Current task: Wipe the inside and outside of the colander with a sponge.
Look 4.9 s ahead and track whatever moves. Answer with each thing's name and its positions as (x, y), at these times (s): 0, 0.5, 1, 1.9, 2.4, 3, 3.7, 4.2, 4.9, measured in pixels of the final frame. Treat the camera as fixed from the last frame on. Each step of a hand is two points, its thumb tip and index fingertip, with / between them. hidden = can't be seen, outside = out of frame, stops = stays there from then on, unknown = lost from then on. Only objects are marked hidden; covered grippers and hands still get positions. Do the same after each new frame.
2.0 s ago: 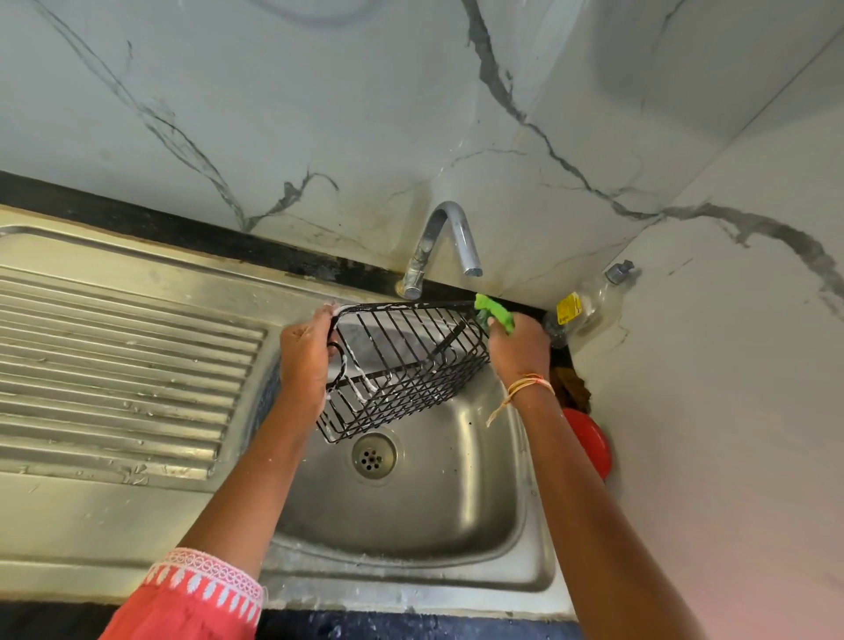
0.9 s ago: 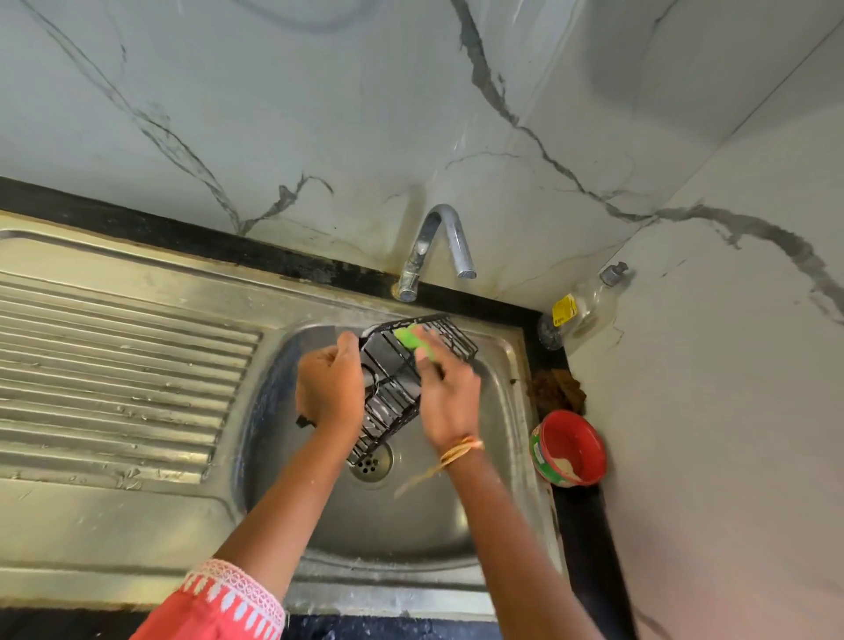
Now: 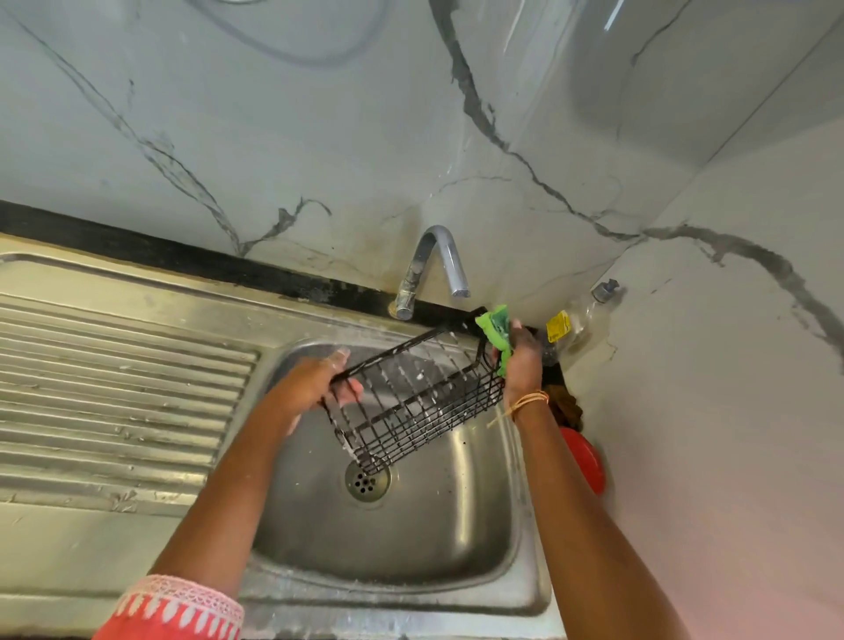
black wire basket colander: (417, 392) (409, 411) (393, 428) (385, 414) (375, 406) (362, 426) (350, 430) (386, 449) (453, 429)
green sponge: (496, 333) (496, 324) (419, 344) (444, 325) (439, 339) (408, 364) (384, 366) (408, 410) (567, 453)
left hand: (346, 349)/(360, 382) (378, 369)/(373, 405) (370, 365)/(367, 403) (387, 338)/(383, 390) (340, 328)/(345, 382) (328, 347)/(339, 393) (312, 346)/(332, 388) (345, 364)/(365, 407) (408, 356)/(409, 390)
right hand: (515, 323)/(494, 330) (497, 323)/(505, 327) (445, 367)/(430, 328) (447, 339)/(439, 325) (450, 357)/(448, 338) (437, 364)/(420, 352) (428, 383)/(407, 350) (434, 424)/(418, 394) (582, 440)/(598, 440)

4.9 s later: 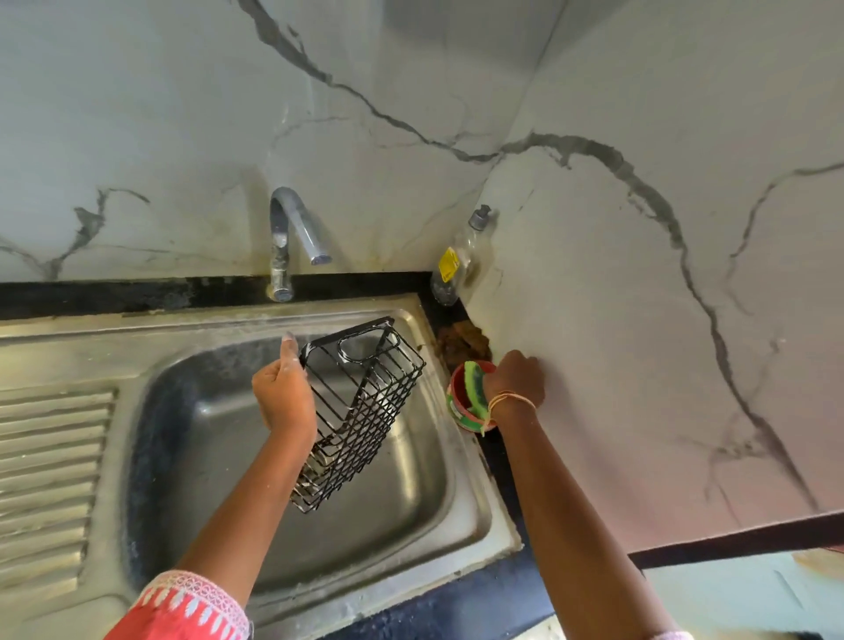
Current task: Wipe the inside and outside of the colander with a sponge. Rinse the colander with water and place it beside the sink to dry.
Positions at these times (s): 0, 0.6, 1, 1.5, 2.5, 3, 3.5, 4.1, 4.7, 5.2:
black wire basket colander: (356, 402) (257, 412) (250, 415) (309, 379) (293, 376) (314, 359) (315, 350) (293, 351) (314, 344) (309, 343)
left hand: (287, 342)/(295, 379) (169, 353)/(189, 364) (157, 360)/(176, 367) (236, 313)/(257, 327) (273, 302)/(271, 310) (301, 289)/(299, 293) (281, 283)/(275, 314) (259, 277)/(243, 293) (223, 290)/(212, 303) (208, 292)/(198, 303)
right hand: (490, 369)/(504, 364) (296, 296)/(283, 272) (292, 310)/(260, 302) (344, 304)/(343, 318) (291, 307)/(297, 285) (330, 280)/(339, 306) (326, 272)/(333, 304) (285, 300)/(297, 287) (234, 355)/(248, 308) (227, 330)/(257, 286)

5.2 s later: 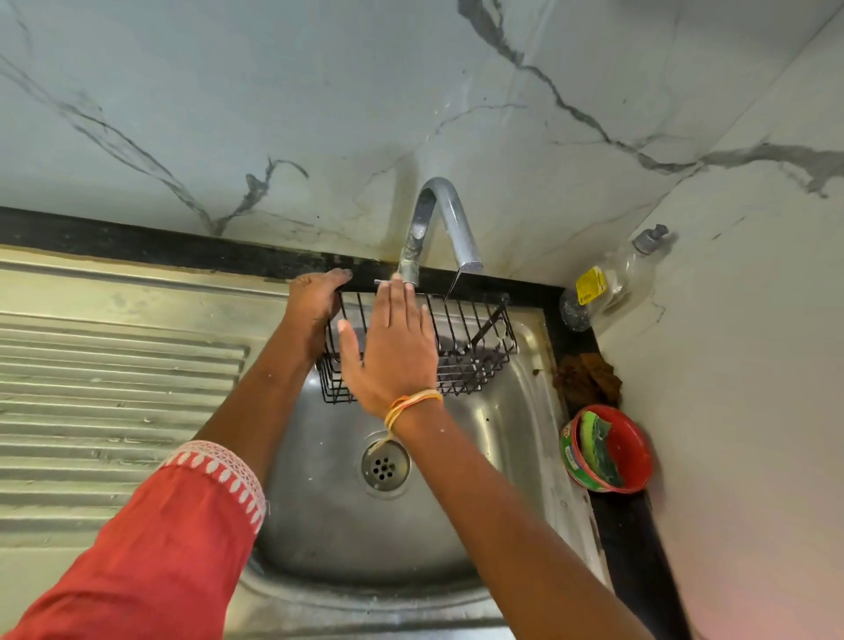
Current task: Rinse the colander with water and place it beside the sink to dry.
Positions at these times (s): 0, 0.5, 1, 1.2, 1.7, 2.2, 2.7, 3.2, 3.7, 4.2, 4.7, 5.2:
black wire basket colander: (429, 347) (392, 346) (413, 353) (395, 375) (395, 368) (401, 366) (391, 364) (398, 371) (387, 372) (393, 359) (417, 373) (405, 359)
left hand: (344, 275)/(334, 285) (325, 281)/(325, 292) (383, 281)/(372, 320) (404, 268)/(405, 305) (381, 272)/(380, 295) (383, 264)/(395, 281) (343, 283)/(353, 285) (365, 277)/(374, 283) (333, 292)/(342, 298) (345, 289)/(355, 286) (348, 297)/(358, 326) (387, 266)/(370, 296)
right hand: (358, 321)/(392, 279) (394, 296)/(419, 268) (467, 259)/(465, 292) (433, 263)/(431, 301) (420, 310)/(439, 284) (435, 313)/(444, 287) (417, 322)/(418, 293) (401, 276)/(406, 273) (410, 292)/(439, 287) (390, 276)/(423, 281) (431, 312)/(452, 281) (421, 334)/(425, 300)

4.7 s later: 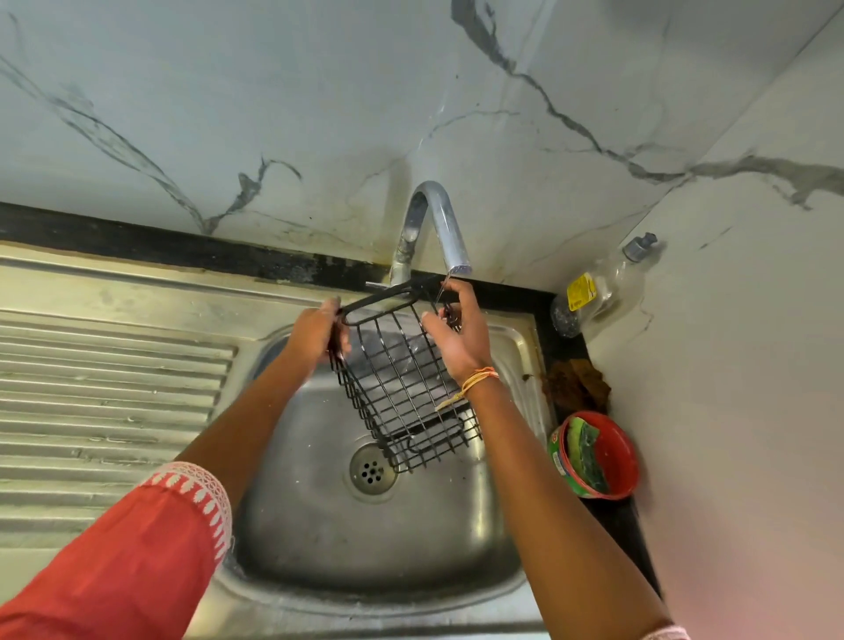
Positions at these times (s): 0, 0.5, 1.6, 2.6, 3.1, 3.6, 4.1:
black wire basket colander: (406, 376) (394, 361) (406, 356) (396, 367) (401, 372) (390, 364) (392, 372)
left hand: (339, 299)/(348, 328) (378, 268)/(359, 297) (351, 278)/(339, 301) (363, 287)/(370, 313) (363, 275)/(375, 288) (343, 284)/(351, 290) (361, 288)/(366, 298)
right hand: (420, 315)/(443, 285) (410, 337)/(416, 303) (404, 282)/(410, 306) (440, 281)/(446, 320) (384, 291)/(386, 271) (447, 302)/(449, 279) (395, 289)/(402, 262)

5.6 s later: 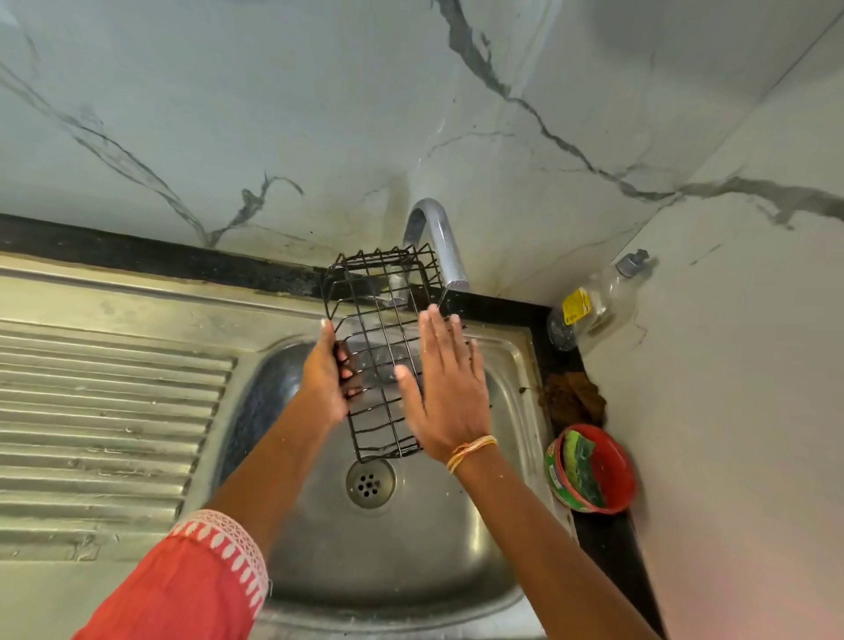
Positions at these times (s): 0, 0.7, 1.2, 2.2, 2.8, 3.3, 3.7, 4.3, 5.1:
black wire basket colander: (389, 354) (399, 358) (395, 367) (391, 354) (404, 366) (418, 366) (439, 352) (429, 348) (411, 352)
left hand: (331, 320)/(344, 357) (345, 311)/(352, 351) (340, 323)/(347, 360) (339, 314)/(348, 352) (339, 336)/(348, 367) (323, 324)/(360, 328) (367, 268)/(381, 286) (392, 263)/(383, 286) (362, 276)/(357, 299)
right hand: (402, 363)/(431, 312) (412, 308)/(454, 270) (421, 317)/(464, 281) (416, 348)/(457, 301) (464, 306)/(458, 316) (452, 289)/(459, 326) (459, 278)/(475, 315) (416, 284)/(426, 284) (426, 284)/(429, 298)

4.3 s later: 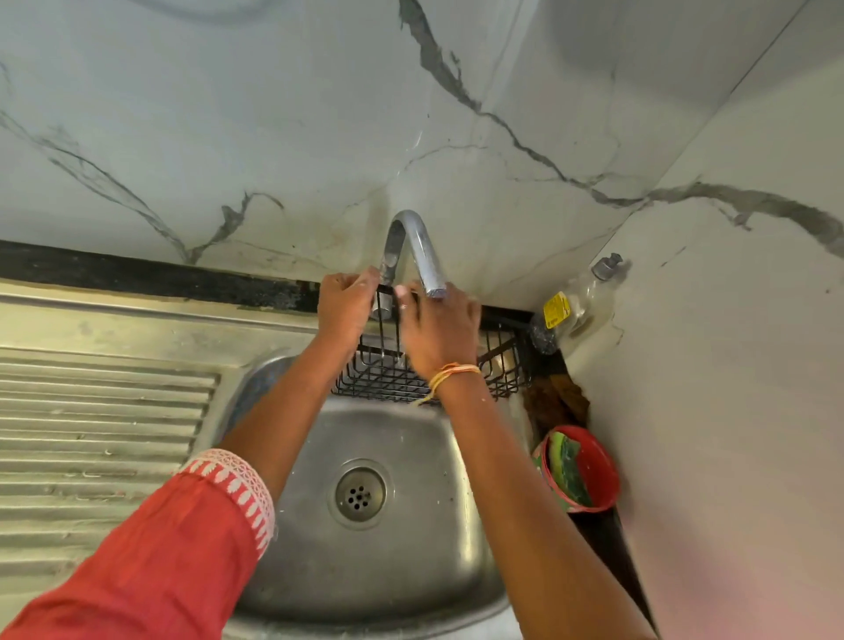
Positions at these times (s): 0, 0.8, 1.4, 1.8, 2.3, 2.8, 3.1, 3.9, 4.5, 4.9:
black wire basket colander: (411, 356) (395, 361) (399, 380) (383, 387) (382, 384) (377, 385) (388, 390) (369, 340) (379, 369) (394, 375)
left hand: (372, 274)/(364, 297) (343, 288)/(338, 311) (359, 309)/(353, 353) (375, 298)/(373, 342) (339, 294)/(347, 321) (327, 296)/(335, 305) (295, 330)/(297, 336) (292, 364)/(288, 365) (297, 357)/(284, 372) (316, 332)/(346, 362)
right hand: (396, 294)/(407, 294) (407, 294)/(410, 307) (433, 298)/(445, 320) (421, 302)/(422, 331) (413, 310)/(424, 307) (424, 331)/(429, 299) (476, 344)/(460, 363) (418, 326)/(466, 298) (480, 323)/(469, 341) (478, 382)/(477, 382)

